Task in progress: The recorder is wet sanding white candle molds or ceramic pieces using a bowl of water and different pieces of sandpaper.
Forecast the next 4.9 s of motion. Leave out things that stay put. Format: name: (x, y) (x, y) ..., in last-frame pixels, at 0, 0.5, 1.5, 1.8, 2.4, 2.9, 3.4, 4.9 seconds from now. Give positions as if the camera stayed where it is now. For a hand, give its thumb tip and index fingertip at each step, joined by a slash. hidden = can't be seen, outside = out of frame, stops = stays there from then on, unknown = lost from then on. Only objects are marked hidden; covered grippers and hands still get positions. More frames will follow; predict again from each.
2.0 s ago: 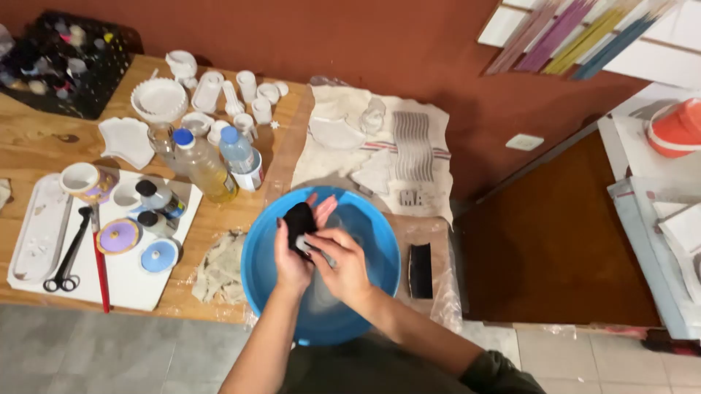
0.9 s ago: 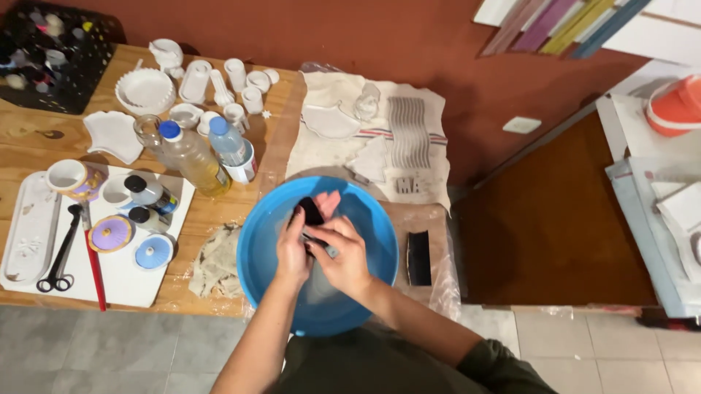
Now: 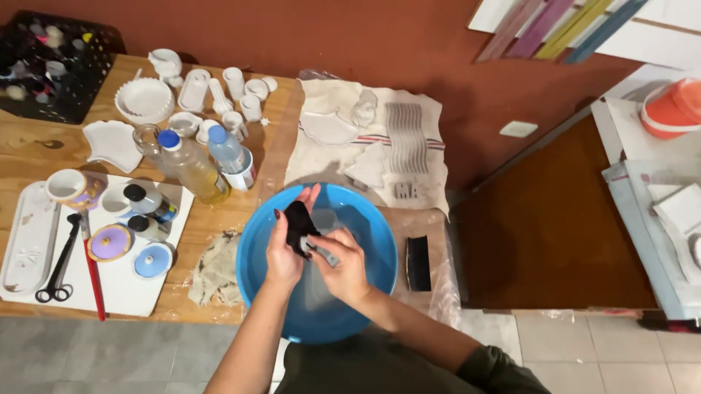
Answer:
black sandpaper sheet: (299, 225) (297, 230) (299, 226) (301, 226) (305, 227) (305, 228) (305, 229) (281, 238)
small white letter O: (306, 244) (312, 238) (306, 242) (305, 246) (302, 241) (303, 244) (303, 246) (330, 248)
left hand: (276, 211)/(307, 191) (273, 213)/(306, 193) (279, 216)/(302, 189) (279, 214)/(305, 189) (285, 217)/(311, 194) (288, 221)/(311, 196) (287, 216)/(309, 193) (261, 221)/(279, 200)
right hand: (311, 254)/(310, 238) (317, 248)/(317, 234) (313, 255)/(311, 237) (312, 259)/(310, 241) (307, 253)/(306, 234) (307, 255)/(306, 236) (310, 257)/(309, 239) (342, 247)/(329, 239)

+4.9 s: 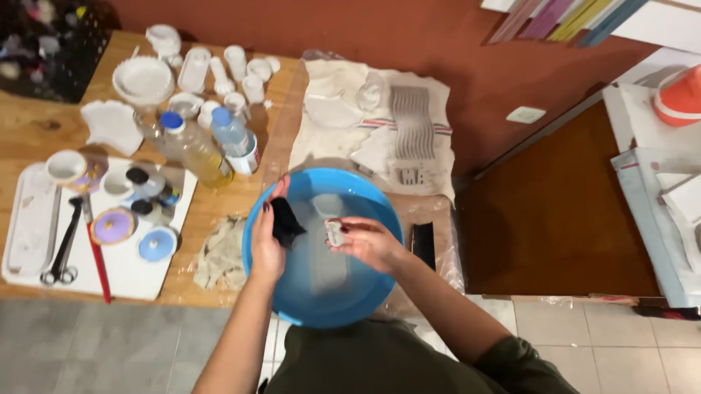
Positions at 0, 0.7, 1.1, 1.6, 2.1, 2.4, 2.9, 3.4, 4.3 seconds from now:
black sandpaper sheet: (285, 221) (290, 222) (293, 224) (296, 225) (301, 223) (296, 208) (298, 208) (302, 205) (299, 196)
small white letter O: (334, 232) hidden hidden hidden (325, 232) (298, 219) (303, 223) (299, 216) (301, 207)
left hand: (265, 203)/(283, 182) (269, 204)/(291, 183) (270, 206)/(290, 184) (273, 206)/(292, 184) (281, 203)/(300, 182) (279, 198)/(303, 179) (274, 193)/(300, 173) (275, 194)/(311, 174) (275, 204)/(302, 176)
right hand: (345, 231)/(333, 223) (306, 279)/(310, 276) (300, 279)/(302, 274) (306, 278)/(304, 277) (330, 243)/(325, 223) (306, 233)/(304, 221) (313, 238)/(306, 230) (308, 238)/(302, 229) (308, 213)/(304, 203)

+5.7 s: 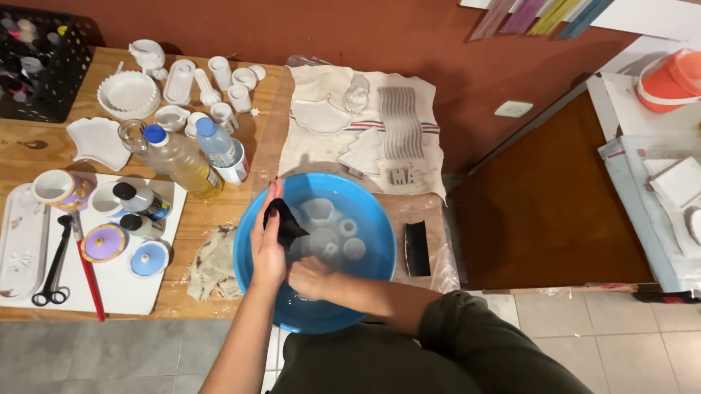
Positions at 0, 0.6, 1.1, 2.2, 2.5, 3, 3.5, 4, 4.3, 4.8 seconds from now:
black sandpaper sheet: (285, 223) (283, 219) (292, 225) (277, 238) (281, 240) (291, 240) (293, 239) (289, 219) stops
small white letter O: hidden (331, 274) (415, 173) (422, 178) stops
small white letter R: hidden hidden hidden (328, 240) (342, 227) (339, 219) (321, 229) (285, 230) (285, 238) (287, 237)
left hand: (274, 209)/(274, 184) (270, 205)/(269, 179) (278, 209)/(282, 190) (257, 222)/(268, 202) (262, 220)/(277, 201) (270, 220)/(284, 201) (271, 220)/(283, 201) (271, 216)/(292, 195) (261, 212)/(285, 187) (263, 212)/(289, 187)
right hand: (306, 284)/(304, 283) (335, 278)/(323, 277) (413, 174)/(413, 163) (333, 248)/(324, 238) (353, 227)/(338, 213) (353, 218)/(345, 212) (328, 240)/(327, 225) (293, 240)/(290, 226) (297, 248)/(290, 234) (298, 247)/(291, 234)

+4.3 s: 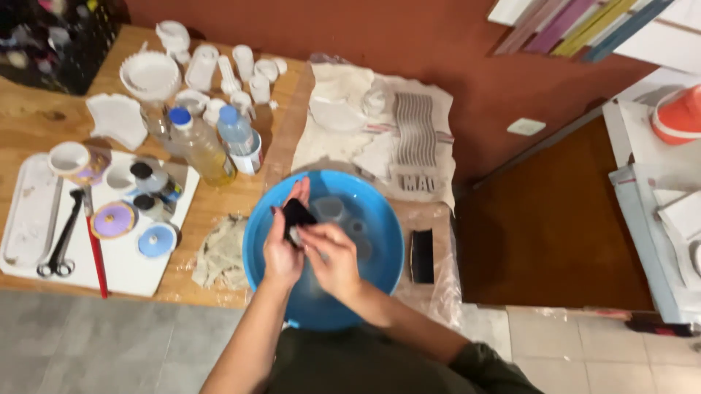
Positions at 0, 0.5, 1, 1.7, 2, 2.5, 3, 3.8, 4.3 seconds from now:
black sandpaper sheet: (297, 219) (299, 220) (303, 218) (325, 213) (328, 226) (317, 210) (309, 213) stops
small white letter R: (296, 234) (298, 234) (304, 234) (327, 221) (327, 214) (319, 208) (318, 213) stops
left hand: (274, 206)/(299, 183) (277, 207)/(303, 184) (280, 205)/(306, 183) (311, 211)/(322, 185) (317, 216)/(323, 191) (312, 212)/(309, 187) (294, 203)/(315, 189) (298, 209)/(321, 197) (292, 208)/(312, 191)
right hand: (306, 246)/(301, 231) (307, 245)/(302, 231) (311, 245)/(307, 230) (336, 228)/(332, 214) (336, 220)/(335, 208) (320, 211)/(320, 203) (328, 222)/(322, 208) stops

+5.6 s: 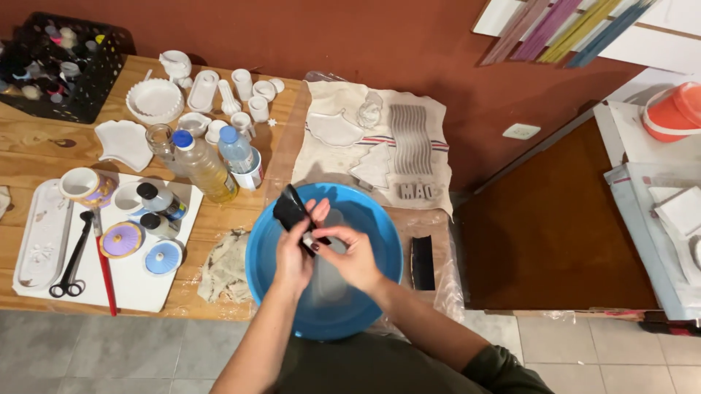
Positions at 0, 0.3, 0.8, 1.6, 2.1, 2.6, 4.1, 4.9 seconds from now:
black sandpaper sheet: (296, 216) (292, 218) (299, 222) (295, 212) (304, 219) (309, 213) (285, 225) (281, 225)
small white letter R: (308, 239) (306, 237) (315, 231) hidden hidden hidden (344, 214) (326, 248)
left hand: (304, 219)/(313, 201) (286, 214)/(304, 194) (297, 222)/(310, 201) (296, 219)/(309, 209) (310, 221)/(303, 190) (314, 222)/(303, 194) (285, 223)/(299, 204) (281, 223)/(295, 205)
right hand: (316, 247)/(315, 234) (316, 248)/(311, 238) (323, 238)/(318, 227) (317, 234)/(314, 229) (319, 240)/(317, 236) (324, 232)/(322, 226) (355, 216)/(343, 205) (305, 292)/(306, 290)

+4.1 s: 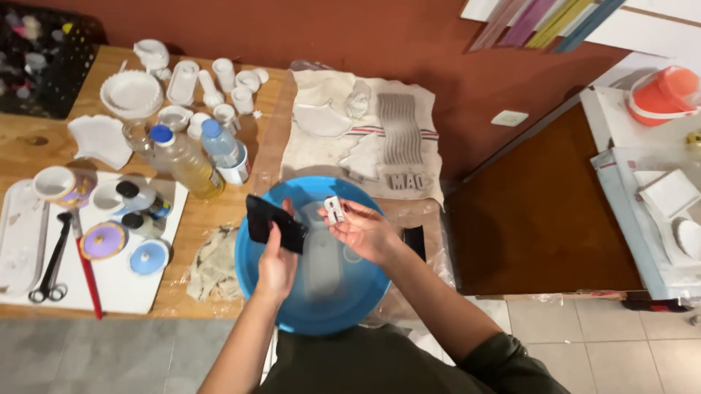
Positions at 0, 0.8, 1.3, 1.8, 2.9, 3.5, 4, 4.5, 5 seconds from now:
black sandpaper sheet: (274, 224) (270, 224) (257, 220) (261, 226) (268, 231) (320, 243) (347, 240) (368, 227) (372, 233)
small white letter R: (334, 210) (317, 245) (305, 270) (351, 240) (387, 181) stops
white oval ceramic tray: (321, 266) (321, 266) (321, 266) (321, 266) (321, 266) (321, 266) (321, 266) (321, 266) (327, 250)
left hand: (274, 222)/(287, 202) (270, 222)/(283, 203) (260, 219)/(269, 199) (264, 225)/(272, 207) (273, 228)/(269, 213) (311, 240)/(310, 235) (334, 237)/(327, 234) (342, 267)/(315, 240) (339, 265)/(304, 238)
right hand: (345, 212)/(332, 201) (297, 290)/(299, 289) (310, 275)/(304, 269) (355, 245)/(350, 237) (357, 217)/(352, 213) (337, 238)/(329, 223) (355, 231)/(345, 229) (363, 230)/(357, 217) (367, 234)/(359, 224)

